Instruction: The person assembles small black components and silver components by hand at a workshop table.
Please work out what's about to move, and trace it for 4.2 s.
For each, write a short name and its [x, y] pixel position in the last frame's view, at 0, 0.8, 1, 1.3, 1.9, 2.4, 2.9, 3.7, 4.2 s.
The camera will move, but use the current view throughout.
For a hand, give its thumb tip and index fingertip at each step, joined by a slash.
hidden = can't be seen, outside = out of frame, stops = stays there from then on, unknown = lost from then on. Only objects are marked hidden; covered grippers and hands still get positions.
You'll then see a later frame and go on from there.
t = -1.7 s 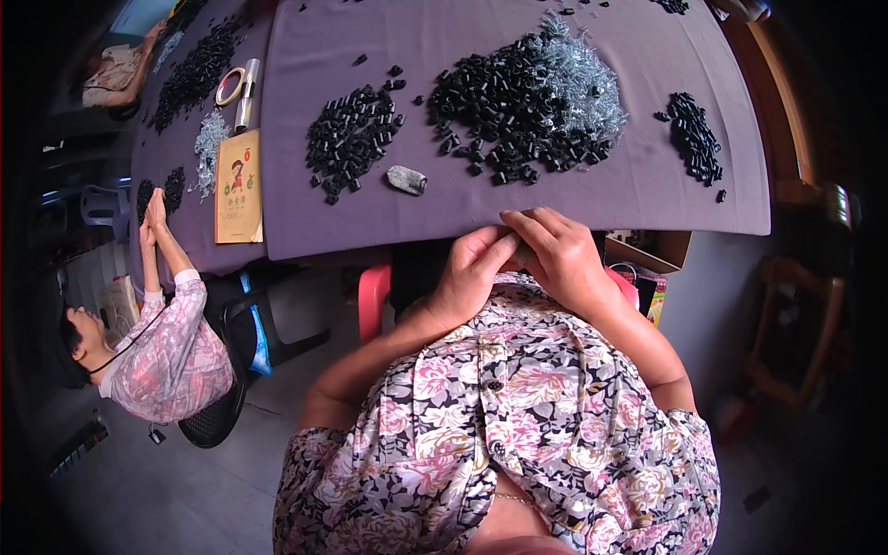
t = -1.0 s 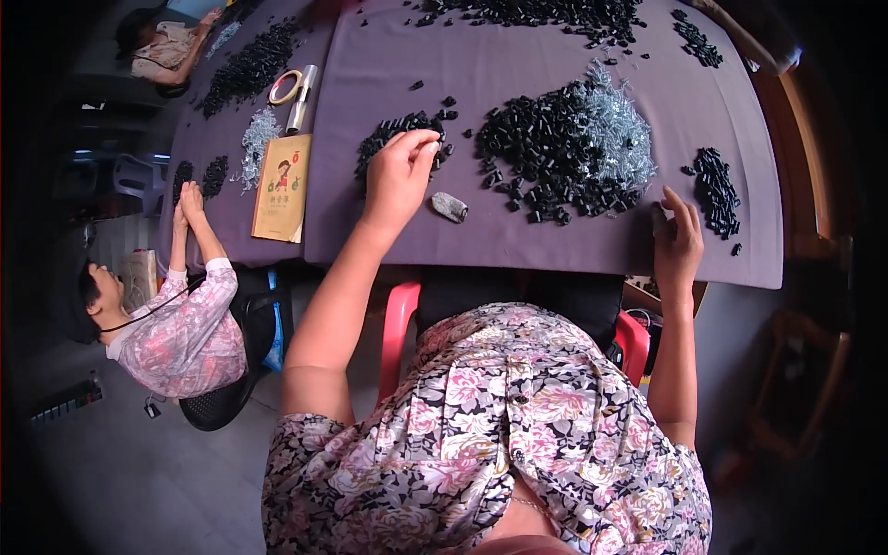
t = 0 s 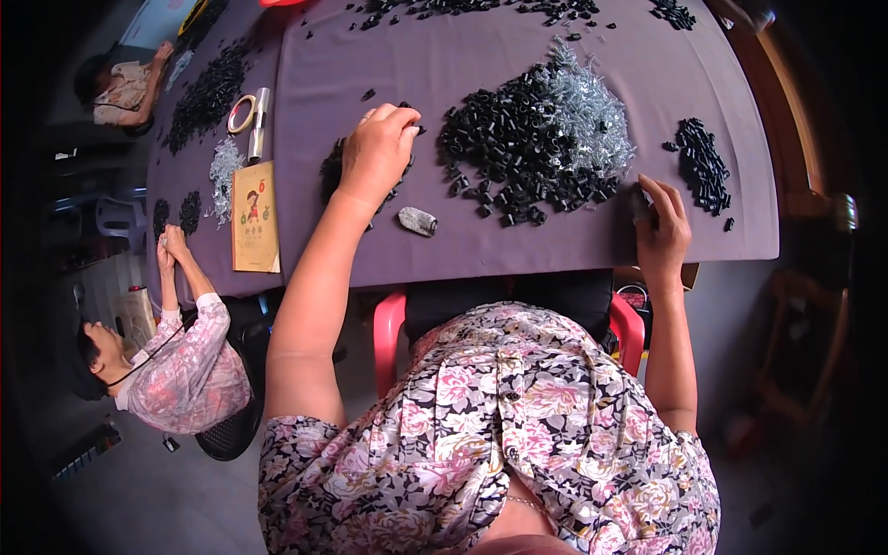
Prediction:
small black plastic component: hidden hidden hidden hidden hidden hidden [505, 255] [501, 265] [531, 268]
left hand: [414, 127]/[412, 117] [434, 143]/[433, 135] [445, 147]/[441, 141] [446, 154]/[439, 145] [507, 204]/[507, 196] [533, 220]/[540, 208] [503, 260]/[501, 248] [502, 271]/[509, 254] [528, 269]/[530, 259]
right hand: [650, 220]/[644, 178] [646, 219]/[641, 179] [644, 219]/[641, 180] [643, 217]/[639, 180] [640, 214]/[638, 177] [636, 217]/[637, 179] [615, 226]/[614, 201] [598, 227]/[600, 209] [550, 273]/[549, 254]

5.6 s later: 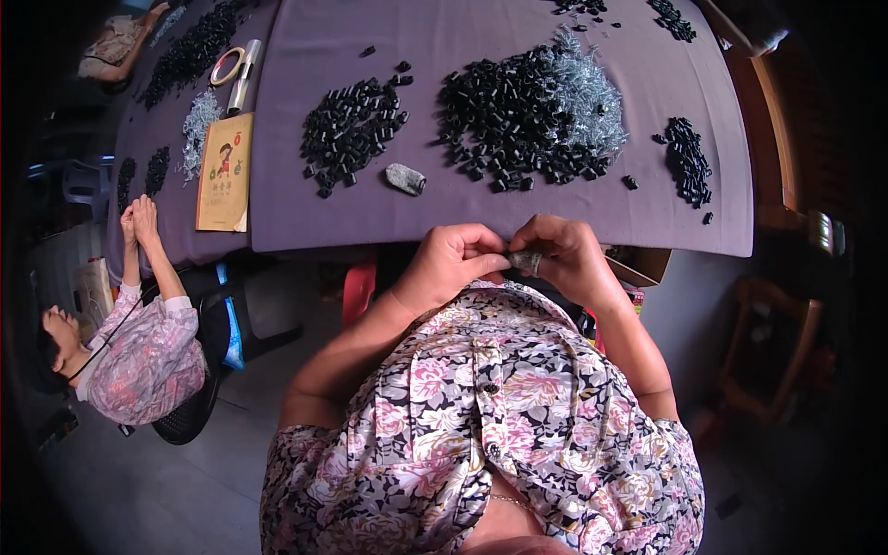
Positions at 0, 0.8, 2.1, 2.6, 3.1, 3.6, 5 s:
small black plastic component: [506, 255] [475, 228] [504, 232] [502, 232] [499, 230] [502, 230] hidden
left hand: [503, 261]/[506, 252] [463, 231]/[469, 226] [500, 240]/[503, 230] [499, 240]/[500, 233] [497, 239]/[500, 231] [501, 238]/[502, 231] [496, 239]/[512, 250]
right hand: [523, 265]/[514, 253] [498, 145]/[499, 142] [522, 238]/[513, 226] [518, 240]/[507, 227] [516, 241]/[504, 226] [520, 245]/[508, 230] [496, 264]/[492, 227]

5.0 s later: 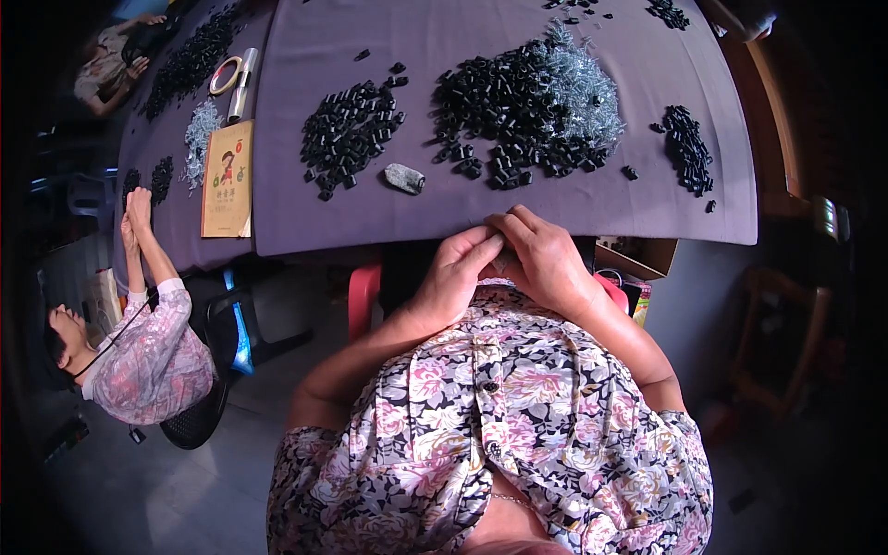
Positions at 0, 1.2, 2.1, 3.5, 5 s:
left hand: [495, 235]/[512, 246] [489, 260]/[503, 267] [489, 261]/[504, 271] [494, 248]/[514, 247] [490, 250]/[497, 242]
right hand: [496, 261]/[491, 223] [503, 279]/[493, 244] [497, 279]/[495, 253] [512, 267]/[482, 222] [519, 249]/[501, 230]

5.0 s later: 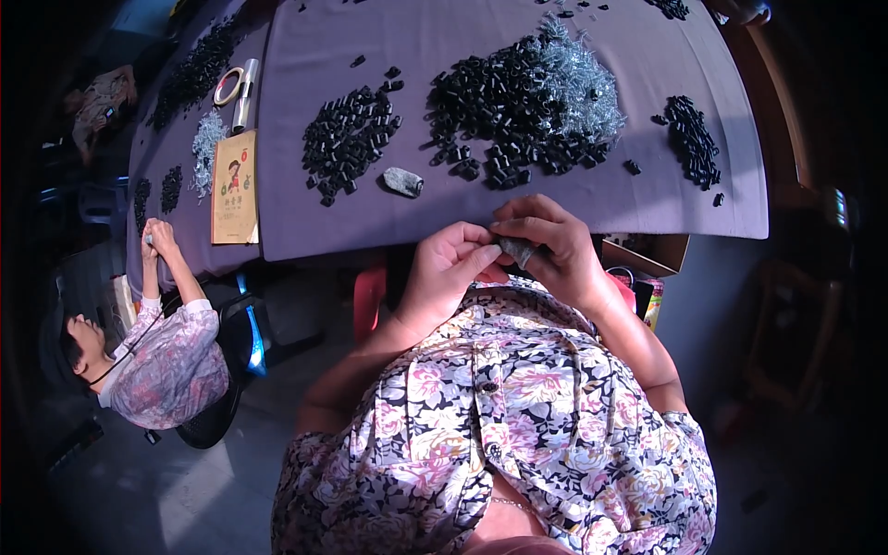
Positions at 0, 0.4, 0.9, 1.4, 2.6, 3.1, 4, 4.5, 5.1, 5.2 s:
small black plastic component: [497, 240] [499, 238] hidden hidden hidden hidden [503, 212] [500, 223] stops
left hand: [491, 250]/[499, 242] [495, 245]/[497, 239] [478, 231]/[490, 228] [476, 239]/[495, 238] [477, 246]/[501, 241] [492, 240]/[499, 236] [501, 223]/[505, 210] [499, 232]/[503, 217] [496, 236]/[497, 221] [497, 239]/[498, 224]
right hand: [520, 248]/[500, 229] [519, 243]/[507, 225] [492, 254]/[482, 210] [492, 262]/[481, 218] [498, 268]/[474, 228] [514, 254]/[490, 224] [523, 228]/[511, 211] [525, 236]/[511, 218] [517, 234]/[508, 221] [516, 236]/[506, 225]

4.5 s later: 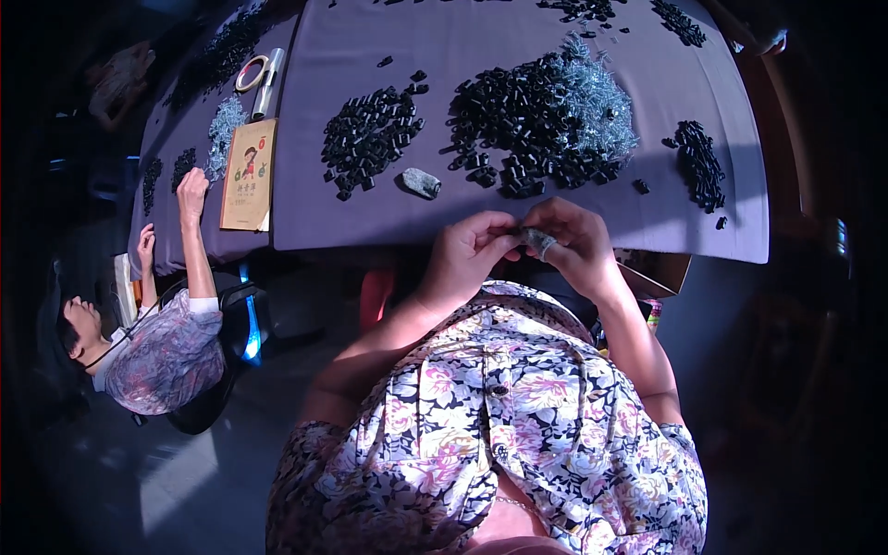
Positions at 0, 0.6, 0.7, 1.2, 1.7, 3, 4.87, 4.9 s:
left hand: [514, 240]/[519, 225] [511, 243]/[513, 228] [512, 246]/[513, 231] [513, 247]/[516, 235] [513, 247]/[518, 235] [512, 219]/[525, 213] [498, 231]/[519, 233] [500, 233]/[521, 235]
right hand: [539, 245]/[527, 226] [531, 243]/[524, 229] [530, 244]/[522, 233] [532, 246]/[522, 234] [537, 246]/[525, 234] [510, 244]/[510, 192] [498, 259]/[497, 220] [497, 259]/[496, 220]

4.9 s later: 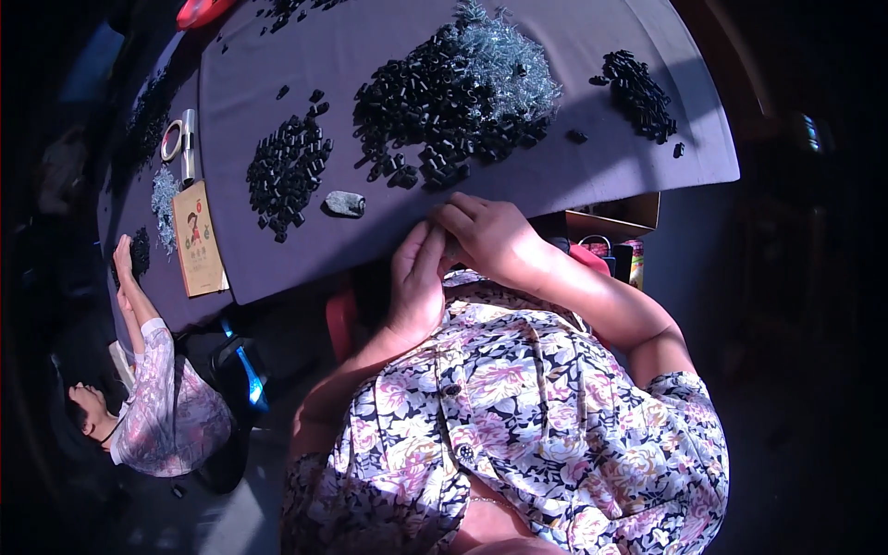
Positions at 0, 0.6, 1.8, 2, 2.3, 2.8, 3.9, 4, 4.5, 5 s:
small black plastic component: hidden hidden hidden hidden hidden hidden [409, 202] [412, 205] [428, 216] [448, 218]
left hand: [438, 225]/[461, 220] [440, 229]/[463, 232] [382, 198]/[378, 181] [395, 190]/[396, 172] [398, 194]/[399, 181] [398, 197]/[399, 184] [406, 215]/[406, 197] [406, 214]/[408, 198] [425, 224]/[430, 210] [444, 228]/[452, 214]
right hand: [447, 251]/[432, 213] [450, 253]/[444, 215] [608, 113]/[606, 97] [593, 159]/[583, 118] [511, 180]/[495, 147] [505, 193]/[487, 151] [496, 178]/[475, 149] [494, 167]/[473, 145] [485, 175]/[473, 154] [472, 221]/[453, 210]

